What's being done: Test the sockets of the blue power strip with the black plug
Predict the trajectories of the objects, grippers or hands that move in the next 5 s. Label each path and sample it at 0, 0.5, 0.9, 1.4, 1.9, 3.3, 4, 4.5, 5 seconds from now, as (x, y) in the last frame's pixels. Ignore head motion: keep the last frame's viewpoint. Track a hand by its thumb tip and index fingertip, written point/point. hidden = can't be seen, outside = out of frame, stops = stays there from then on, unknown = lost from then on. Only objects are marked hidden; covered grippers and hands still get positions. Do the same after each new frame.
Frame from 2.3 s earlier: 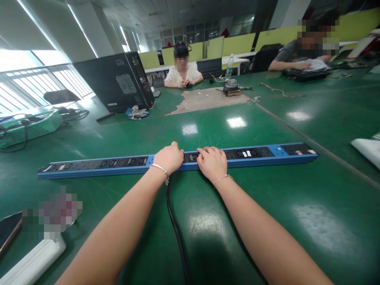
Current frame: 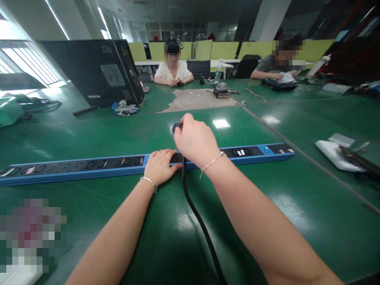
black plug with cable: (178, 128) (229, 150) (228, 151) (228, 152) (255, 133) (258, 149) (272, 148) (267, 148) (267, 148)
right hand: (181, 132)/(185, 130) (232, 148)/(231, 147) (227, 152)/(230, 151) (226, 152)/(228, 151) (256, 133)/(257, 130) (256, 150)/(257, 148) (275, 147)/(272, 145) (267, 148)/(266, 147) (266, 148)/(265, 147)

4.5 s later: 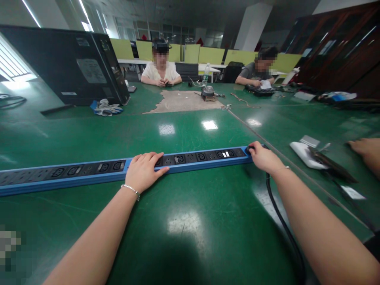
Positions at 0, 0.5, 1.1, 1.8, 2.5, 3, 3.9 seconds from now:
black plug with cable: (250, 150) (250, 150) (253, 142) (242, 149) (242, 150) (250, 142) (213, 151)
right hand: (250, 149)/(250, 148) (249, 149)/(249, 149) (256, 140)/(252, 139) (242, 147)/(241, 146) (241, 150)/(241, 149) (253, 140)/(250, 137) (214, 150)/(214, 149)

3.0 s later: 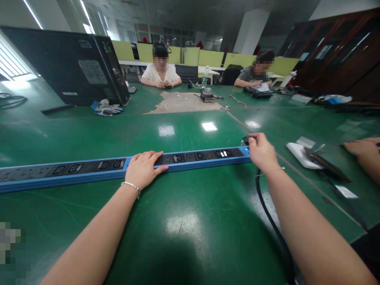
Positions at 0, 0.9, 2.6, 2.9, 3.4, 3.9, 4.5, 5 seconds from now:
black plug with cable: (247, 140) (211, 149) (171, 155) (170, 155) (170, 157) (167, 158) (164, 159) (170, 160)
left hand: (167, 165)/(162, 153) (167, 165)/(163, 153) (166, 168)/(163, 153) (166, 168)/(163, 153) (167, 167)/(163, 153) (166, 167)/(163, 154) (161, 166)/(163, 154) (170, 162)/(175, 152)
right hand: (249, 138)/(247, 136) (212, 148)/(212, 148) (172, 152)/(171, 152) (169, 153)/(172, 149) (170, 157)/(169, 159) unknown

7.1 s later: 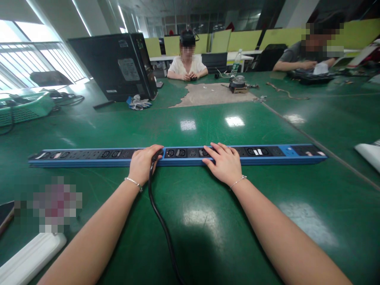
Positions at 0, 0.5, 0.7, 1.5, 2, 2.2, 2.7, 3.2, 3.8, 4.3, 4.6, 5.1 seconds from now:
black plug with cable: (157, 154) (157, 154) (157, 154) (120, 151) (121, 155) (121, 155) (121, 155) (154, 150) (157, 155) (157, 156) (144, 144) (188, 147)
left hand: (161, 156)/(163, 148) (162, 156)/(163, 148) (162, 155)/(163, 148) (125, 153)/(126, 146) (128, 156)/(129, 149) (127, 156)/(129, 149) (124, 154)/(125, 148) (158, 151)/(158, 143) (161, 156)/(163, 148) (161, 156)/(162, 148) (154, 148)/(152, 139) (193, 150)/(193, 143)

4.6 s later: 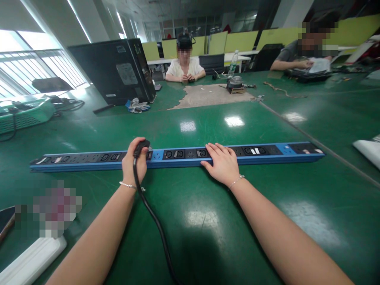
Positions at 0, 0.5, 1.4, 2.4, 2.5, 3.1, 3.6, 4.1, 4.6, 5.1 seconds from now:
black plug with cable: (142, 146) (186, 148) (188, 152) (192, 155) (192, 154) (190, 154) (189, 155) (203, 141) (244, 147) (241, 151)
left hand: (151, 149)/(150, 141) (191, 151)/(191, 144) (192, 153)/(193, 146) (194, 157)/(195, 149) (193, 156)/(195, 149) (191, 155)/(194, 149) (184, 161)/(183, 147) (188, 162)/(184, 147) stops

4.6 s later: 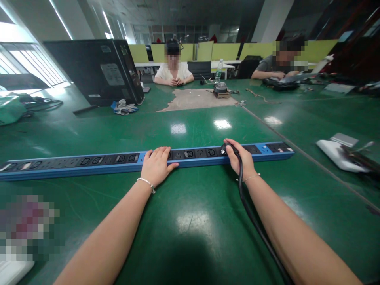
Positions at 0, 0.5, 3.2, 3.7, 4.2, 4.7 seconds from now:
black plug with cable: (227, 147) (225, 151) (258, 145) (257, 147) (261, 145) (272, 143)
right hand: (228, 147)/(226, 140) (222, 152)/(218, 145) (256, 143)/(252, 142) (252, 148)/(250, 142) (266, 142)/(260, 138) (272, 143)/(265, 140)

